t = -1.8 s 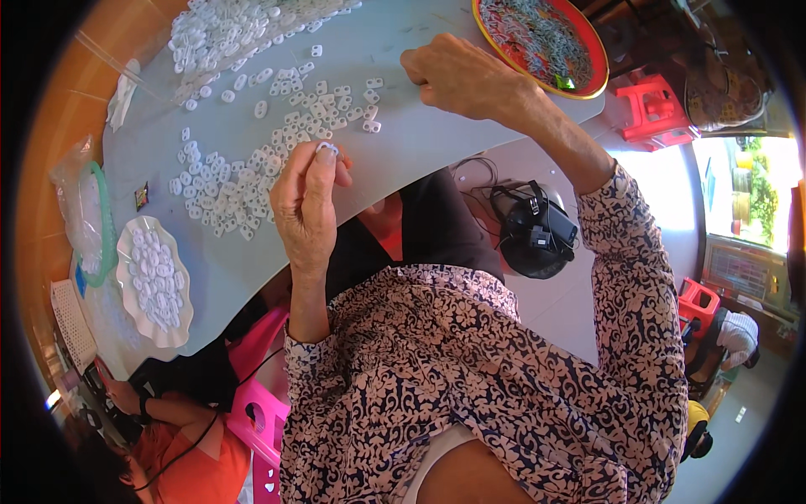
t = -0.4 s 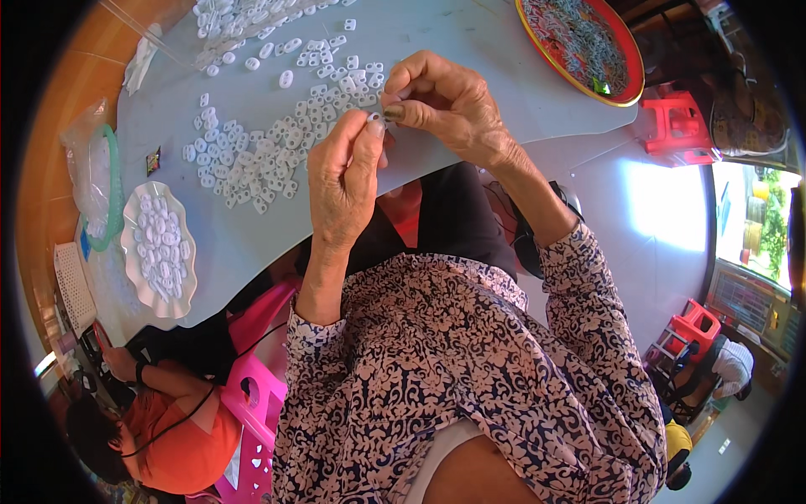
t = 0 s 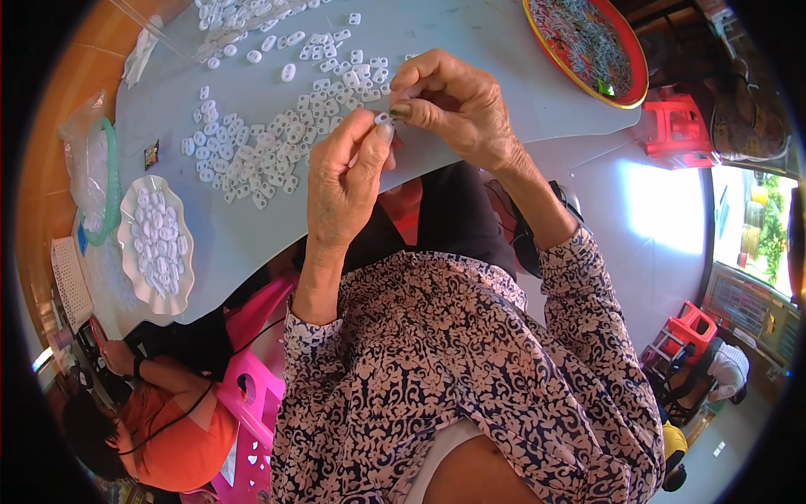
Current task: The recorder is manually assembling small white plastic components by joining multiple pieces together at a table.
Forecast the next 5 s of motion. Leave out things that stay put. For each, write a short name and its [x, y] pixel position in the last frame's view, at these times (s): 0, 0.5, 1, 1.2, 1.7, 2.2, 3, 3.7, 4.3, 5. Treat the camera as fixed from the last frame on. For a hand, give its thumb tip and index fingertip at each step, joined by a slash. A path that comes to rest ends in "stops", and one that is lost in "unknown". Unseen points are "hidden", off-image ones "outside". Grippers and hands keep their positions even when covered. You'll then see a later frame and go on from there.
white plastic shell with holes: [383, 120] [384, 122] [383, 116] [378, 117] [377, 109] [387, 98] [381, 103] stops
white plastic cover with holes: hidden hidden hidden hidden hidden hidden [344, 79] [372, 87] [383, 87] [378, 86]
small metal spring: [390, 115] [390, 113] [387, 106] [382, 108] [382, 101] hidden hidden hidden hidden hidden
left hand: [385, 126]/[384, 145] [389, 129]/[384, 147] [390, 125]/[392, 129] [379, 125]/[391, 129] [373, 117]/[383, 128] [303, 76]/[301, 74] [336, 77]/[343, 68] [366, 81]/[365, 75] [373, 77]/[374, 73] [365, 75]/[369, 94]
right hand: [401, 109]/[398, 91] [398, 105]/[395, 107] [390, 99]/[392, 105] [392, 98]/[389, 104] [388, 97]/[387, 101] [393, 90]/[393, 97] [388, 100]/[384, 83] [388, 109]/[384, 78] [394, 104]/[391, 80] [393, 101]/[390, 78]

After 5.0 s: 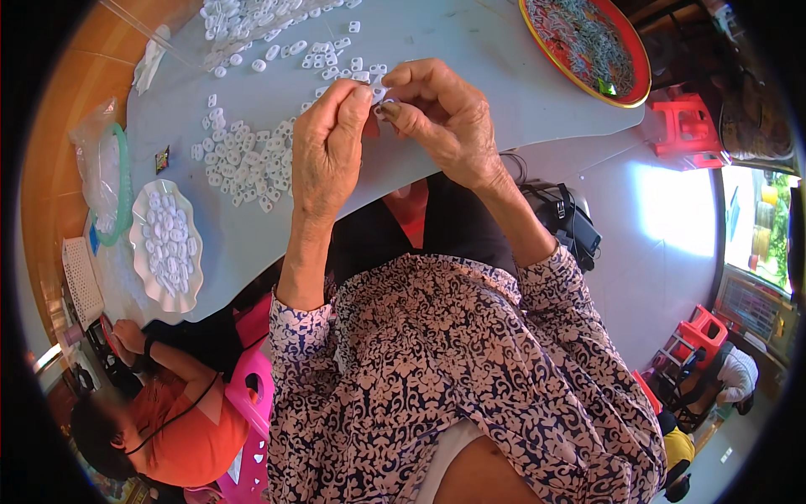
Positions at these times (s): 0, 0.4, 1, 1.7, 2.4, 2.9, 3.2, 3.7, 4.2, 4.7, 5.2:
white plastic shell with holes: [383, 110] [384, 110] [380, 114] [384, 120] [388, 123] [390, 107] [384, 50] hidden hidden hidden hidden
white plastic cover with holes: [378, 93] [382, 97] [378, 105] [383, 118] [388, 120] [389, 106] [384, 49] hidden hidden hidden hidden
left hand: [364, 84]/[370, 102] [370, 91]/[371, 111] [360, 95]/[361, 117] [367, 109]/[366, 126] [370, 114]/[367, 133] [374, 104]/[368, 128] [359, 118]/[367, 140] [351, 124]/[371, 148] [363, 119]/[372, 147] [332, 83]/[330, 91] [333, 29]/[348, 20]
right hand: [392, 108]/[389, 85] [394, 109]/[391, 86] [374, 134]/[375, 94] [380, 137]/[389, 110] [383, 134]/[381, 116] [391, 113]/[379, 105] [391, 57]/[384, 42] outside [418, 30]/[423, 28] [404, 38]/[412, 34] [418, 68]/[414, 55]

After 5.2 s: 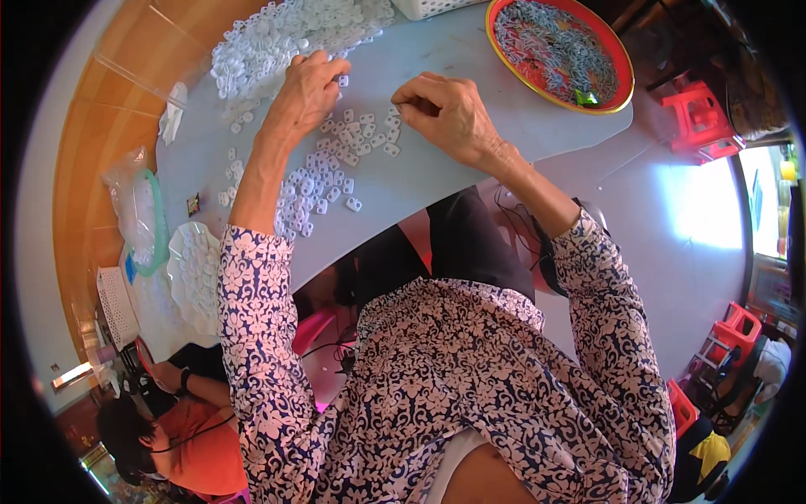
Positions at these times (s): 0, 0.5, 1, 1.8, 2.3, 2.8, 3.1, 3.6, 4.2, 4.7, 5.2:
white plastic shell with holes: [343, 81] [356, 79] [366, 83] [361, 122] [361, 124] [374, 131] [374, 126] [369, 127] [368, 129] [369, 125] [369, 119]
small metal spring: [394, 103] [398, 92] [399, 88] [366, 119] [373, 114] [377, 114] [375, 115] [372, 119] [376, 118] [374, 114] [375, 111]
left hand: [330, 81]/[343, 71] [345, 79]/[350, 72] [358, 87]/[359, 84] [357, 128]/[366, 121] [355, 121]/[367, 126] [365, 124]/[372, 140] [364, 125]/[380, 125] [360, 127]/[375, 124] [360, 130]/[370, 134] [365, 120]/[378, 122] [368, 119]/[381, 120]
right hand: [405, 108]/[401, 97] [409, 99]/[405, 88] [410, 93]/[404, 84] [374, 119]/[371, 122] [383, 108]/[378, 111] [383, 109]/[379, 104] [383, 112]/[379, 107] [378, 116]/[373, 117] [387, 115]/[383, 116] [382, 106]/[377, 92] [382, 102]/[379, 87]

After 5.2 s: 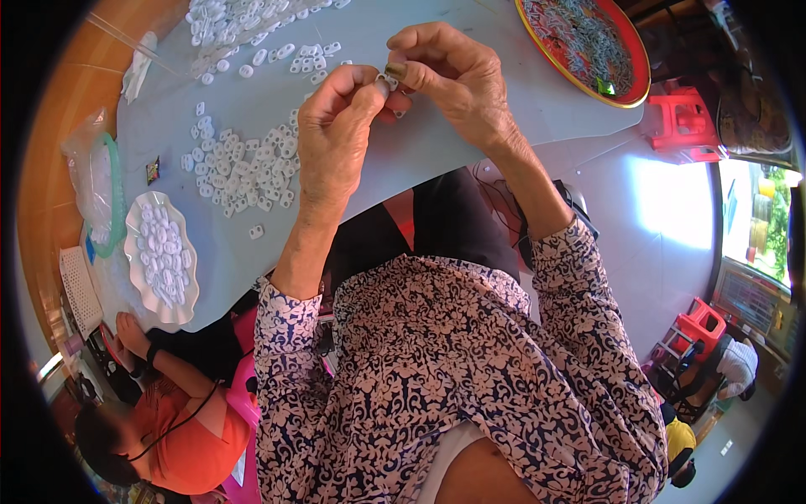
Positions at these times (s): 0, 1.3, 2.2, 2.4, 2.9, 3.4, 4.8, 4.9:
white plastic shell with holes: [387, 82] [393, 85] [388, 78] [387, 78] [388, 65] [394, 67] [355, 83] [355, 83]
white plastic cover with holes: hidden hidden hidden hidden [273, 52] [269, 41] [349, 85] [349, 85]
left hand: [379, 81]/[393, 84] [385, 81]/[392, 91] [381, 78]/[387, 83] [375, 77]/[384, 84] [356, 69]/[365, 71] [273, 39]/[271, 33] [336, 86]/[354, 85] [335, 87]/[354, 84]
right hand: [398, 64]/[395, 46] [400, 66]/[395, 50] [395, 56]/[396, 73] [393, 59]/[394, 74] [392, 53]/[395, 61] [396, 69]/[395, 64] [366, 73]/[351, 80] [366, 72]/[351, 80]

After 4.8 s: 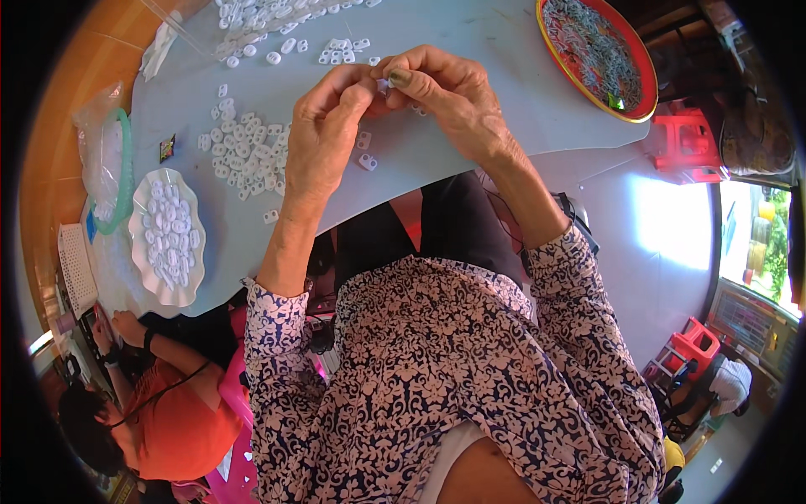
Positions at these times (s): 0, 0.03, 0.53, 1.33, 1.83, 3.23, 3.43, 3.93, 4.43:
white plastic cover with holes: [380, 84] [381, 84] [373, 82] [377, 92] [370, 70] [377, 73] [372, 68] [380, 73] [380, 82]
left hand: [367, 83]/[384, 85] [367, 84]/[384, 85] [365, 84]/[377, 74] [371, 80]/[385, 101] [353, 70]/[370, 84] [365, 72]/[371, 90] [359, 69]/[366, 87] [368, 74]/[370, 87] [363, 77]/[365, 94]
right hand: [399, 75]/[383, 80] [399, 73]/[383, 80] [402, 69]/[386, 74] [395, 78]/[382, 80] [395, 82]/[385, 63] [397, 83]/[388, 63] [397, 84]/[387, 59] [396, 87]/[387, 62] [376, 106]/[379, 69]

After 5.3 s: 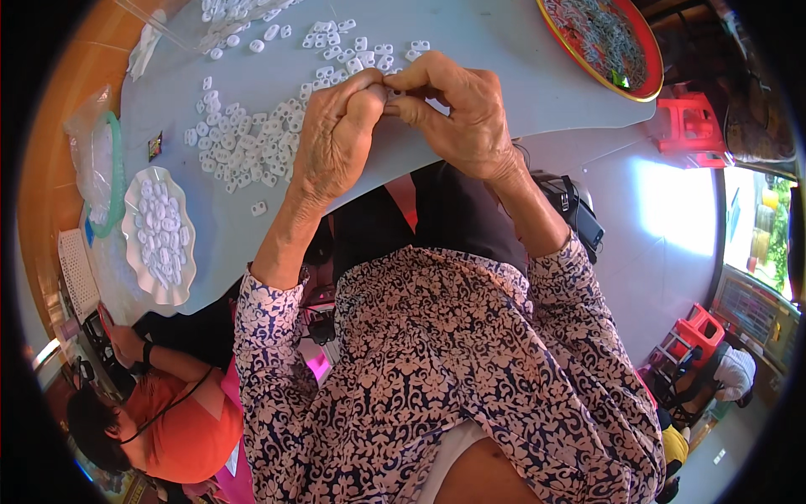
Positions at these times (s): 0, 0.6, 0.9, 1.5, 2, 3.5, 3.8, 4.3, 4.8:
white plastic shell with holes: [389, 97] [395, 76] [395, 77] [405, 48] hidden hidden hidden hidden hidden
white plastic cover with holes: [388, 94] [395, 73] [395, 76] [405, 47] hidden hidden hidden hidden hidden
left hand: [373, 82]/[369, 104] [380, 70]/[379, 87] [389, 85]/[384, 95] [353, 121]/[355, 125] [380, 130]/[379, 125] [361, 133]/[359, 131] [357, 143]/[358, 136] [253, 221]/[239, 200] [251, 218]/[240, 212]
right hand: [388, 106]/[398, 85] [406, 67]/[388, 64] [400, 80]/[394, 76] [422, 46]/[418, 34] outside [433, 49]/[445, 47] [420, 47]/[423, 39] [322, 173]/[312, 167] [284, 168]/[272, 161]

